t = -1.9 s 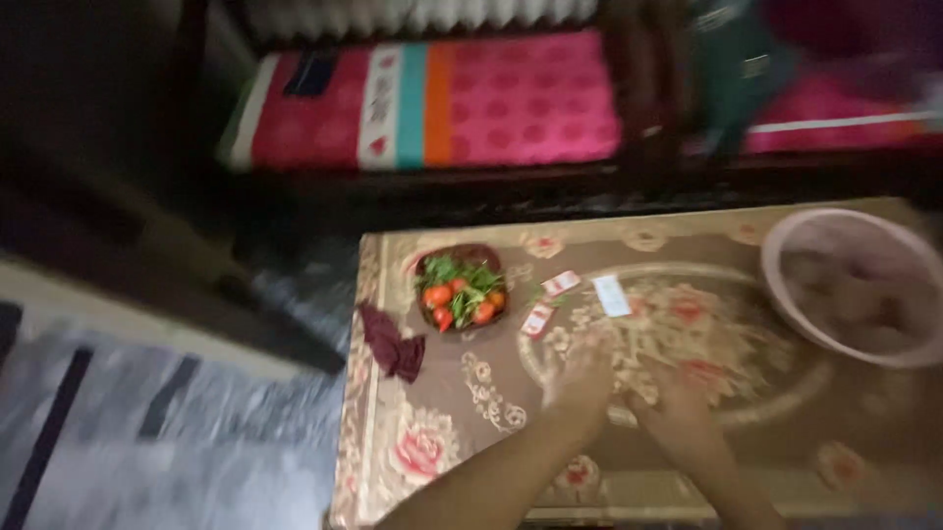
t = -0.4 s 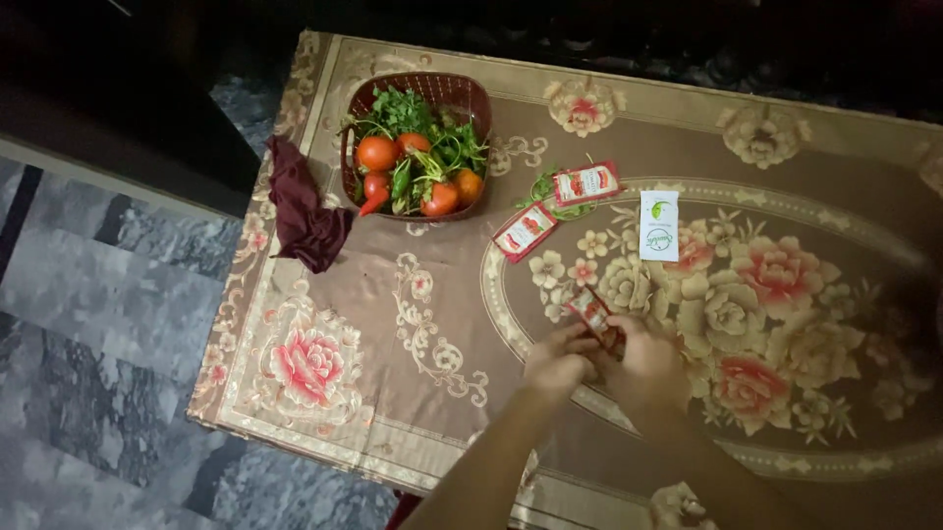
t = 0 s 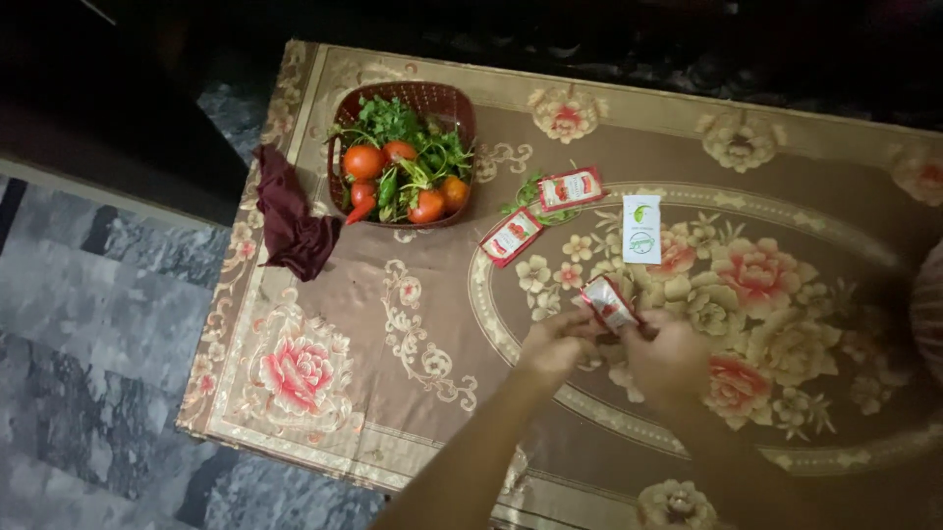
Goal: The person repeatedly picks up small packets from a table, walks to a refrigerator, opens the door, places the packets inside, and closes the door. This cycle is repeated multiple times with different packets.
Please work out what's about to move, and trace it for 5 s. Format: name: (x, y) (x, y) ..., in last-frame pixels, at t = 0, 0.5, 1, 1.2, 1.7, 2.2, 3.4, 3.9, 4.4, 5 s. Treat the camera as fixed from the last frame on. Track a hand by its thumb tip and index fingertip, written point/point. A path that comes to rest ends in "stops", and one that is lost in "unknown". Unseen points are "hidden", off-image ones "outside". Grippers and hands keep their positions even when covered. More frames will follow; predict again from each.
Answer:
red and white ketchup sachet: (609, 306) (599, 280) (362, 80) hidden hidden hidden hidden outside hidden hidden
left hand: (591, 350)/(597, 313) (569, 283)/(565, 262) (258, 133)/(283, 91) unknown
right hand: (621, 325)/(627, 323) (640, 283)/(638, 273) outside/(493, 7) unknown

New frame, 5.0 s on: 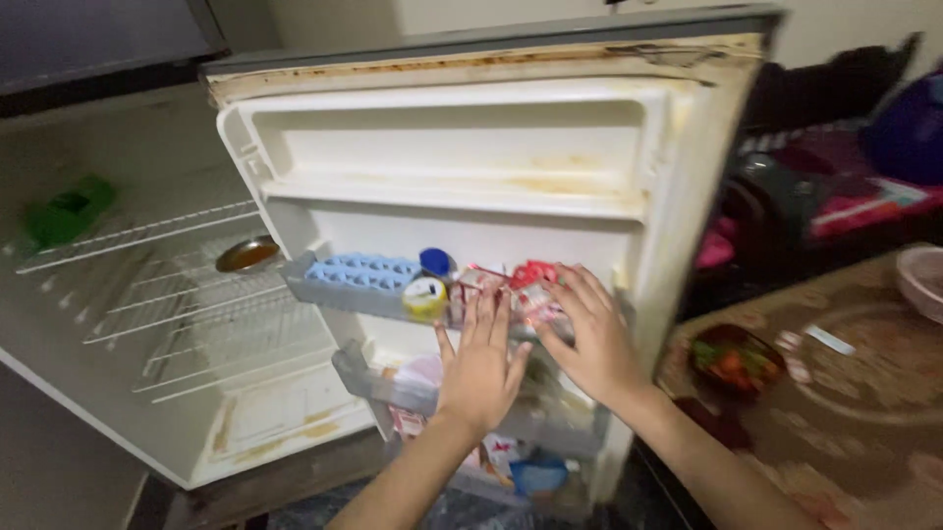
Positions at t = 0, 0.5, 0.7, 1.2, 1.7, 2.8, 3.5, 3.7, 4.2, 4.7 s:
white sachet with green logo: (830, 340) (830, 340) (830, 340) (830, 340) (830, 340) (830, 340) (830, 340) (830, 340) (830, 340) (791, 346)
left hand: (525, 346)/(501, 293) outside/(835, 521) outside outside outside outside (878, 314)/(832, 289) (865, 337)/(820, 316) (830, 350)/(793, 326) (836, 353)/(801, 332)
right hand: (539, 326)/(550, 285) outside/(871, 505) outside outside outside outside (919, 312)/(892, 291) (890, 326)/(865, 303) (843, 331)/(814, 306) (826, 333)/(796, 307)

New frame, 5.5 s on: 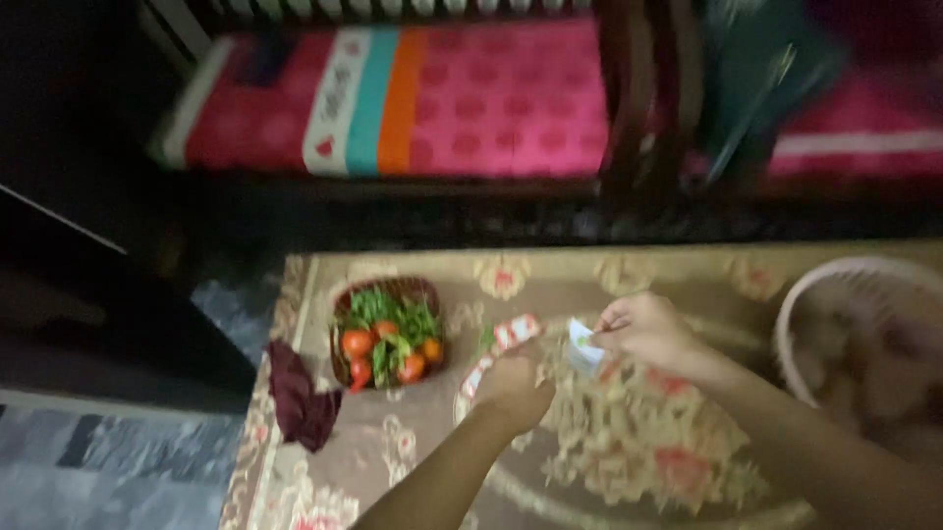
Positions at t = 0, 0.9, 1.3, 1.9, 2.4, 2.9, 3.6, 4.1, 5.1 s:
white sachet with green logo: (585, 343) outside outside outside outside outside outside outside hidden

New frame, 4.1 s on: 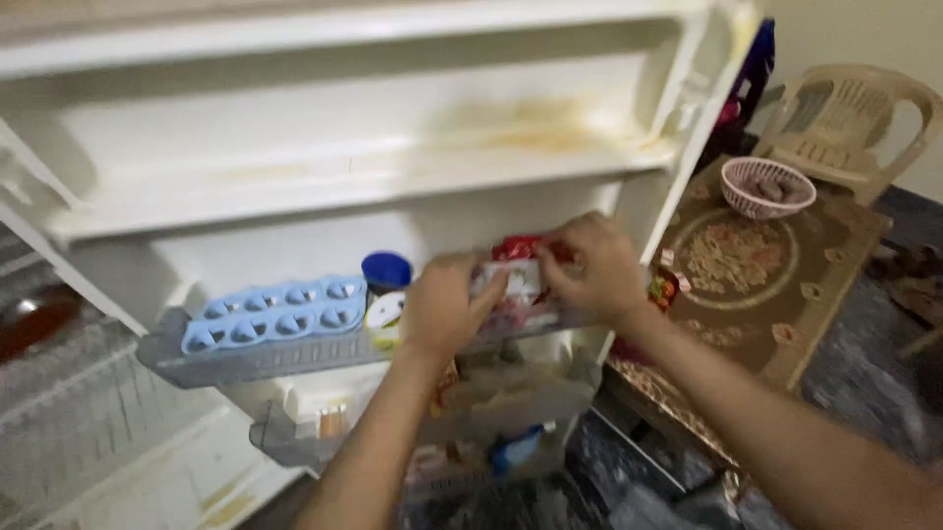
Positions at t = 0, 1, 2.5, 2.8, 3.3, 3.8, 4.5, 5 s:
left hand: (507, 273)/(486, 262) outside outside (866, 188)/(842, 153) (763, 246)/(732, 229) (726, 258)/(697, 247) (704, 268)/(682, 258) (710, 261)/(683, 249)
right hand: (544, 254)/(549, 247) outside outside (866, 177)/(849, 157) (777, 232)/(753, 226) (730, 261)/(699, 247) (701, 255)/(676, 245) (705, 255)/(687, 249)

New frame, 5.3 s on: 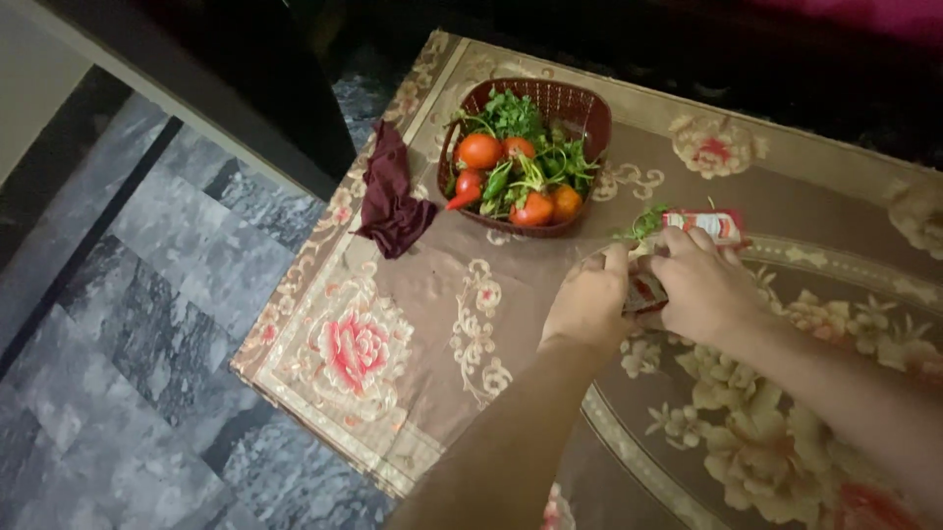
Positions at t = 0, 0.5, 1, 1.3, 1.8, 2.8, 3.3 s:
red and white ketchup sachet: (642, 293) (750, 231) hidden hidden hidden hidden outside
left hand: (638, 326)/(622, 255) (698, 266)/(703, 174) unknown
right hand: (650, 323)/(650, 276) (752, 294)/(729, 218) unknown

